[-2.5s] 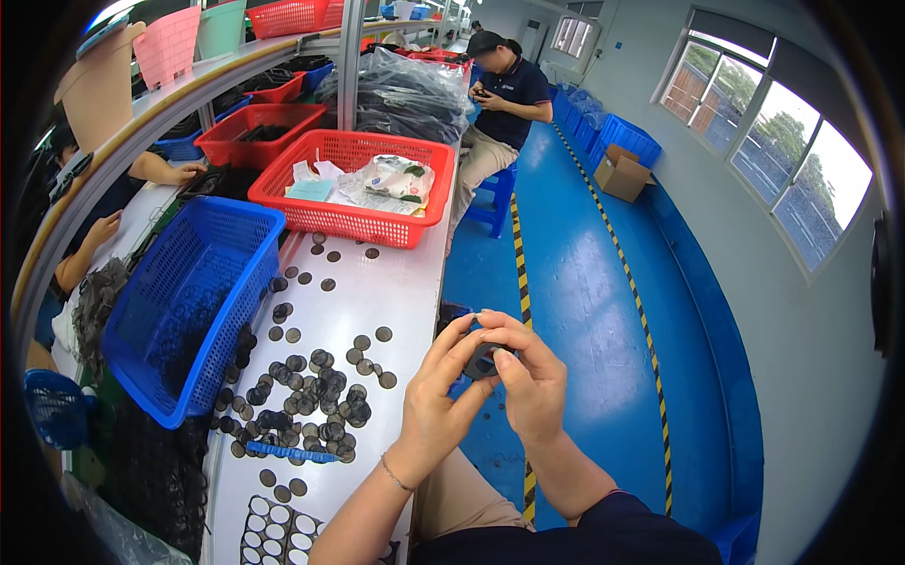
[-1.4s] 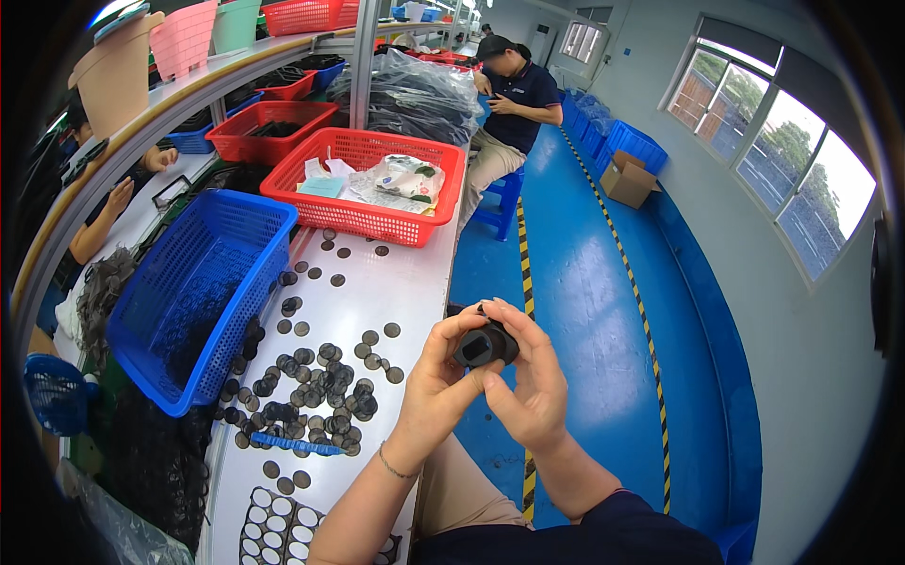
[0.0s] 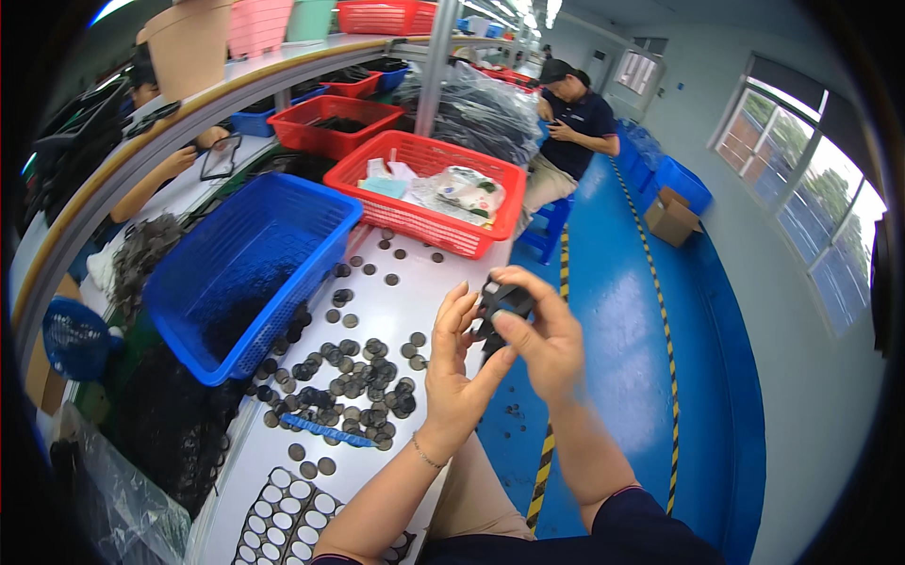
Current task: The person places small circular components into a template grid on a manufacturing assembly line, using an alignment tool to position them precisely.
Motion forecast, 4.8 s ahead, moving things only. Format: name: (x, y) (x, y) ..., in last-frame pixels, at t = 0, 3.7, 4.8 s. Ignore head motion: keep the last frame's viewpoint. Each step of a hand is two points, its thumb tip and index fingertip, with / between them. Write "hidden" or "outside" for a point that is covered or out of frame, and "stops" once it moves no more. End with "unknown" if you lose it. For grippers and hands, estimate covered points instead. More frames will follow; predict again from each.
black plastic housing: (503, 311) (168, 173) (168, 173)
left hand: (508, 349)/(472, 295) (446, 339)/(446, 330) (445, 334)/(444, 330)
right hand: (500, 321)/(502, 279) (195, 199)/(187, 185) (226, 256)/(216, 254)

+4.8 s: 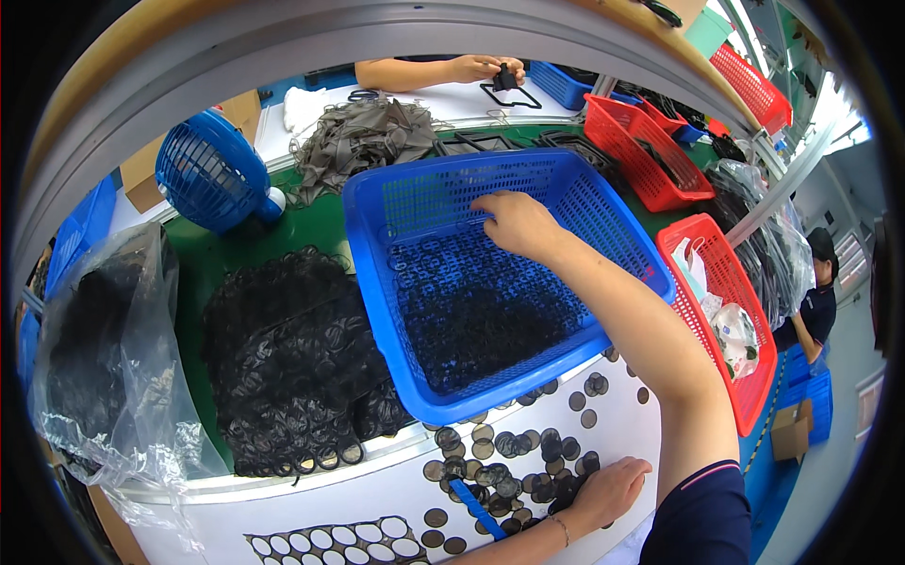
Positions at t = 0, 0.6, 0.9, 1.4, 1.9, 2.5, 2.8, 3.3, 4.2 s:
left hand: (640, 475)/(640, 469) (640, 473)/(642, 468) (640, 474)/(644, 466) (641, 472)/(646, 465) (641, 470)/(642, 467) (642, 470)/(641, 467) (641, 470)/(638, 470) (636, 491)/(637, 470) (628, 483)/(623, 476)
right hand: (489, 220)/(474, 206) (496, 181)/(492, 173) (521, 158)/(514, 153) (523, 163)/(517, 165) (556, 137)/(543, 149) (535, 153)/(531, 154) (533, 157)/(529, 155) (640, 153)/(622, 129) (589, 169)/(579, 155)

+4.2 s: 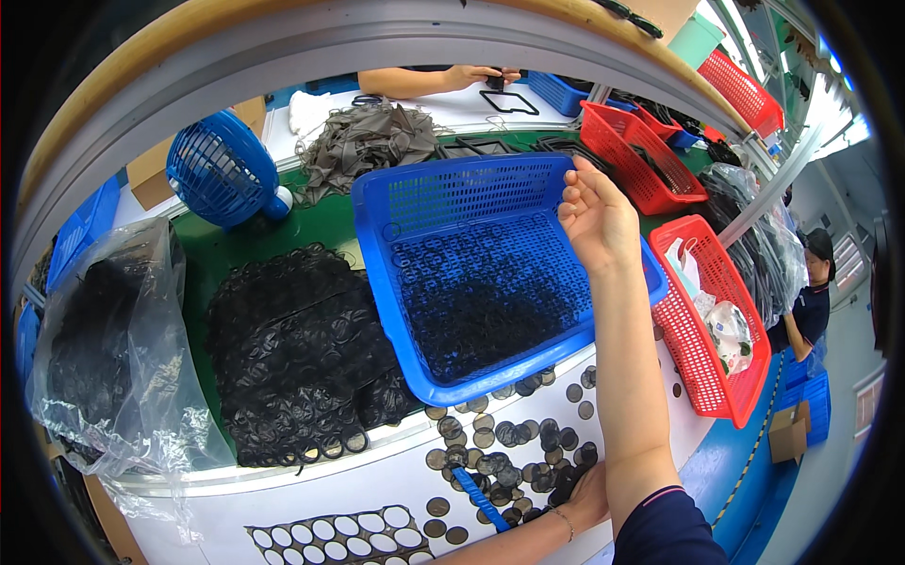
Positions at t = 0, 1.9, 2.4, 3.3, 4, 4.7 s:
left hand: (625, 477)/(621, 470) (625, 483)/(622, 479) (627, 482)/(624, 477) (629, 466)/(633, 451) (626, 465)/(629, 461) (624, 465)/(627, 460)
right hand: (583, 171)/(573, 158) (571, 178)/(558, 171) (570, 178)/(558, 171) (550, 129)/(539, 128) (533, 147)/(527, 151) (529, 146)/(522, 152)

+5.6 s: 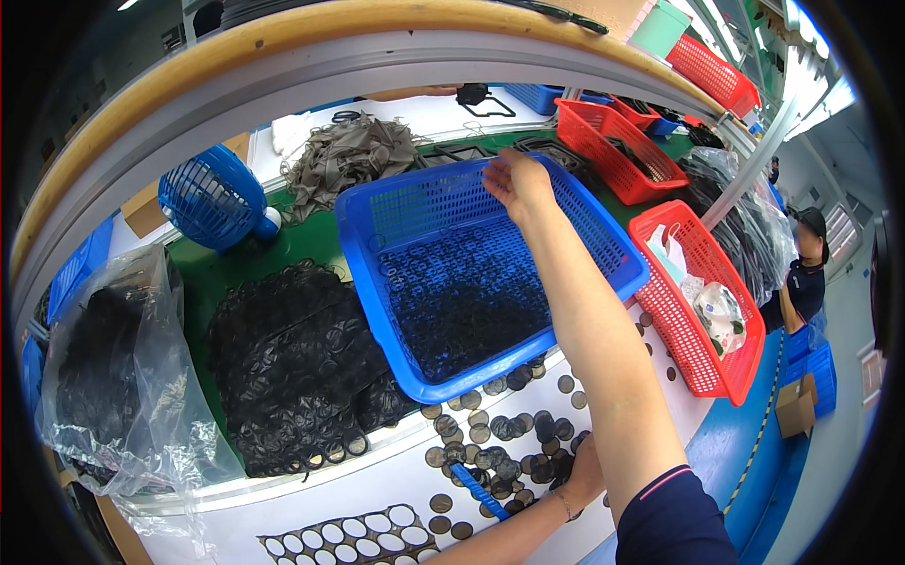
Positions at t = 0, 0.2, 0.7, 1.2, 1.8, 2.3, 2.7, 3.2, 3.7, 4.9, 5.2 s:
black plastic housing: (472, 95) (472, 95) (566, 176) (749, 421) (763, 494) (790, 525) (788, 523) (787, 515) (746, 492) (785, 395) (782, 388)
left hand: (624, 447)/(629, 442) (622, 447)/(627, 440) (616, 431)/(622, 416) (612, 425)/(617, 412) (652, 456)/(669, 428) (675, 513)/(702, 475) (678, 509)/(697, 476) (677, 496)/(694, 465) (674, 455)/(680, 442) (670, 471)/(673, 473) (669, 474)/(672, 475)
right hand: (497, 148)/(495, 152) (477, 139)/(511, 128) (527, 201)/(551, 170) (630, 423)/(666, 382) (650, 483)/(689, 449) (665, 496)/(705, 467) (661, 496)/(705, 468) (671, 489)/(702, 464) (675, 479)/(698, 450) (761, 391)/(785, 386) (759, 385)/(783, 381)

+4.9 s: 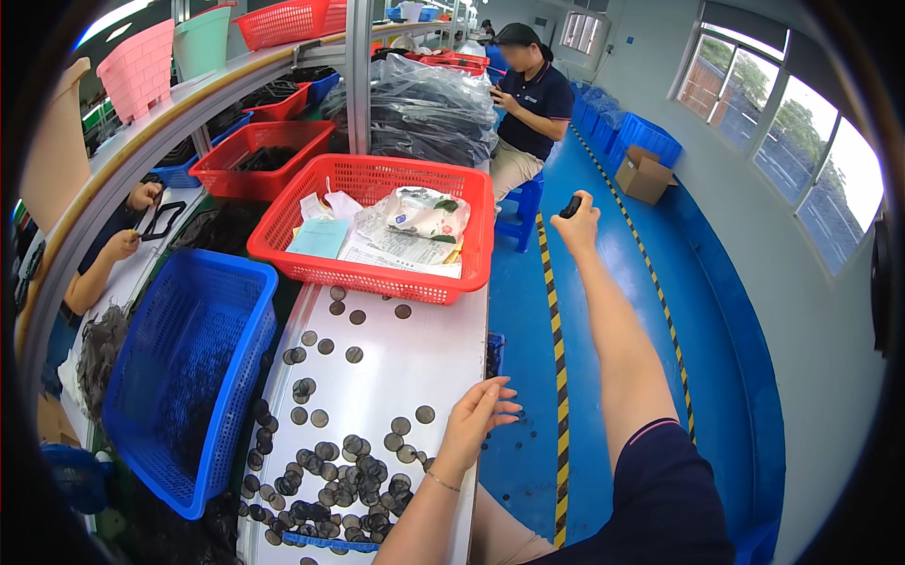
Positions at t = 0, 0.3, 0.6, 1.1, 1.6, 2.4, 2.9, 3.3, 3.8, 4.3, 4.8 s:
black plastic housing: (570, 208) (562, 205) (565, 204) (564, 203) (562, 192) (506, 108) (506, 108) hidden hidden hidden hidden
right hand: (554, 219)/(578, 192) (546, 217)/(572, 190) (547, 215)/(575, 189) (548, 214)/(573, 190) (546, 201)/(585, 170) (484, 354)/(480, 334) (460, 349)/(456, 341) (454, 347)/(448, 338) (401, 513)/(395, 496) (400, 524)/(389, 508) (414, 510)/(405, 500)

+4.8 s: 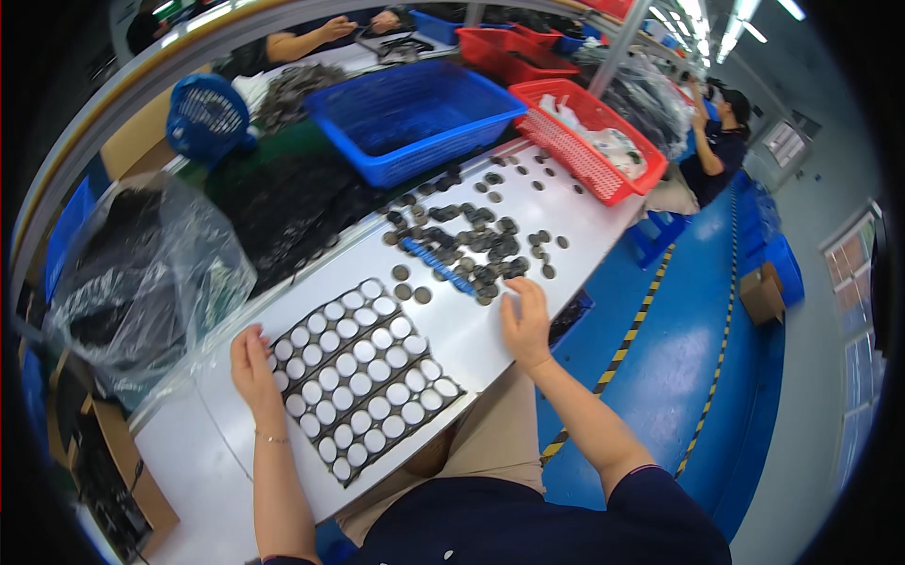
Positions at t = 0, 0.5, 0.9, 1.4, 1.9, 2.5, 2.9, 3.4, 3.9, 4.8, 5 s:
blue plastic tweezers: (438, 266) (436, 259) (435, 252) (490, 203) (450, 312) (420, 462) (410, 411) (369, 451) (475, 407) (459, 401) (476, 395)
left hand: (249, 337)/(257, 328) (243, 334)/(254, 327) (261, 350)/(268, 346) (270, 378)/(259, 367) (267, 359)/(258, 359) (272, 355)/(264, 357) (291, 420)/(281, 407) (366, 444)/(360, 444) (354, 174)/(327, 150) (344, 480)/(336, 474) (346, 487)/(337, 484)
right hand: (505, 299)/(508, 284) (463, 280)/(467, 268) (462, 273)/(463, 257) (488, 205)/(481, 211) (448, 312)/(437, 311) (393, 450)/(378, 442) (386, 428)/(379, 427) (368, 489)/(385, 499) (459, 440)/(453, 450) (458, 397)/(451, 387) (476, 390)/(472, 380)

